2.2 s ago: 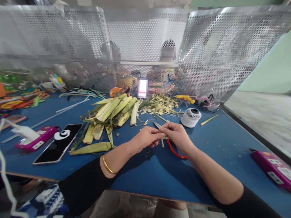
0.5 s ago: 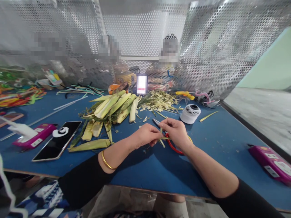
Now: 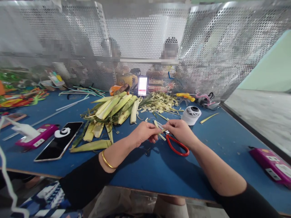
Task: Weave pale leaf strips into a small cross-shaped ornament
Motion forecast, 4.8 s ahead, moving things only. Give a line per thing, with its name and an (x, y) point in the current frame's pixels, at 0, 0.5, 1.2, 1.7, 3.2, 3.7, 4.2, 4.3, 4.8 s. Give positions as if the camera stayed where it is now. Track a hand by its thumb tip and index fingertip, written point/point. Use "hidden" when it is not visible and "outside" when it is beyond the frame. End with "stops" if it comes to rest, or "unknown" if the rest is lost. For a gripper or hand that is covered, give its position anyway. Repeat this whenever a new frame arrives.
woven leaf cross ornament: (161, 131) (158, 122) (156, 122) (156, 124) (160, 131) (156, 123) (155, 121) (155, 122) (158, 124)
left hand: (164, 130)/(159, 135) (159, 125)/(161, 120) (158, 124)/(157, 119) (160, 124)/(157, 125) (163, 127)/(159, 135) (161, 125)/(157, 129) (155, 118)/(158, 121) (156, 119)/(159, 122) (158, 121)/(159, 124)
right hand: (161, 124)/(167, 131) (153, 130)/(156, 138) (154, 132)/(159, 141) (158, 127)/(163, 135) (166, 118)/(165, 122) (165, 118)/(165, 123) (160, 124)/(159, 126) (159, 125)/(159, 130) (159, 125)/(160, 133)

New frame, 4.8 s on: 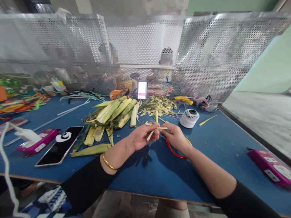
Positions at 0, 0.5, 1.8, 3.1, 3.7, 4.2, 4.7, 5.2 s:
woven leaf cross ornament: (157, 127) (154, 126) (140, 116) (149, 148) stops
narrow green leaf strip: (164, 119) (164, 119) (164, 119) (164, 119) (156, 121) (183, 93) (198, 128) (198, 128)
pale corn husk: (135, 114) (135, 114) (135, 114) (135, 114) (135, 114) (135, 114) (133, 111) (143, 106)
left hand: (158, 125)/(158, 127) (158, 125)/(156, 127) (141, 110)/(140, 117) (154, 132)/(153, 133) (152, 115)/(149, 121) (152, 117)/(153, 119) (137, 116)/(133, 118) (140, 118)/(140, 117)
right hand: (158, 128)/(159, 136) (159, 129)/(160, 135) (173, 127)/(174, 129) (170, 119)/(170, 121) (171, 117)/(170, 123) (187, 112)/(184, 115) unknown

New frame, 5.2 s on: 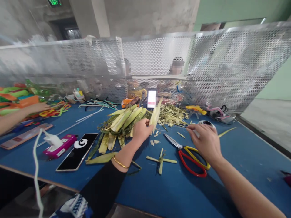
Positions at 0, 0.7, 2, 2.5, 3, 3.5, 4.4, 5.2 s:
pale corn husk: (156, 116) (180, 130) (168, 131) (160, 124) (153, 126) (145, 129) stops
translucent white husk strip: hidden hidden (179, 141) (177, 140) (181, 133) (179, 136) (180, 128) (179, 130)
left hand: (152, 127)/(152, 126) (169, 135)/(168, 136) (170, 132)/(169, 134) (160, 124)/(161, 127) unknown
right hand: (189, 129)/(187, 130) (186, 128)/(185, 133) (176, 142)/(171, 142) (178, 141)/(172, 143) (192, 126)/(190, 128) (185, 128)/(185, 132) (176, 137)/(179, 140) (171, 140)/(171, 139)

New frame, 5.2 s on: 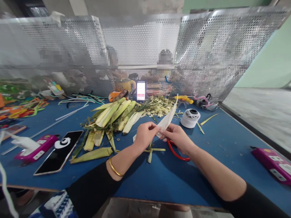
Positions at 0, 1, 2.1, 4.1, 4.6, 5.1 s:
translucent white husk strip: (166, 121) (165, 120) (167, 127) (136, 106) (137, 105) (147, 109)
tapered pale husk piece: hidden hidden (185, 142) (212, 125) stops
left hand: (159, 127)/(158, 132) (159, 126)/(158, 130) (162, 129)/(161, 133) (138, 111)/(138, 114) (136, 111)/(136, 113) (147, 117)/(147, 120)
right hand: (158, 131)/(159, 130) (158, 130)/(160, 130) (161, 130)/(161, 130) (176, 117)/(174, 117) (142, 128)/(141, 129) (165, 114)/(165, 117)

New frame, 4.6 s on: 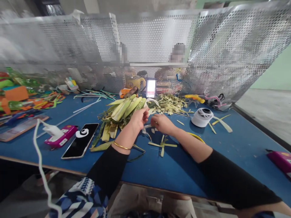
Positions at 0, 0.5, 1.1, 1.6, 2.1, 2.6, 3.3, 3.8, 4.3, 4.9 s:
red and yellow handled scissors: (190, 136) (190, 136) (190, 136) (190, 136) (185, 139) (182, 131) (174, 128) (175, 129) (181, 128) (182, 137)
translucent white husk strip: (150, 101) (160, 106) (174, 120) (176, 121) (153, 107) (151, 103) (150, 109) (157, 111) (157, 110) (173, 123)
left hand: (148, 107)/(149, 109) (159, 113)/(159, 116) (174, 128)/(171, 132) (175, 132)/(181, 127) (157, 112)/(159, 106) (154, 118)/(154, 104) (159, 121)/(152, 106) (164, 125)/(157, 109) (159, 111)/(160, 108) (174, 124)/(175, 119)
right hand: (153, 124)/(152, 125) (178, 111)/(177, 114) (176, 113)/(177, 116) (173, 115)/(175, 120) (192, 140)/(183, 130) (185, 133)/(182, 130) (167, 131)/(169, 125) (168, 127)/(169, 128) (177, 128)/(180, 128) (175, 125)/(171, 122)

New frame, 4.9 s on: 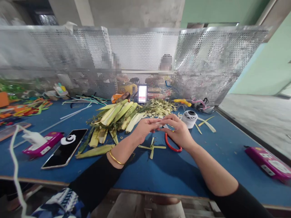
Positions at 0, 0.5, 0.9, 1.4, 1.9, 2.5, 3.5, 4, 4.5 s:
translucent white husk strip: (161, 125) (161, 122) (161, 117) (163, 117) (168, 119) (166, 117) (160, 119) (162, 119) (165, 118)
left hand: (162, 126)/(164, 121) (161, 126)/(162, 121) (162, 127)/(161, 129) (163, 126)/(161, 125) stops
right hand: (163, 126)/(159, 124) (163, 126)/(159, 129) (162, 126)/(159, 129) (162, 126)/(163, 128) (163, 127)/(166, 125) (162, 126)/(165, 125) (162, 126)/(158, 128) (162, 125)/(161, 129) (163, 125)/(164, 128)

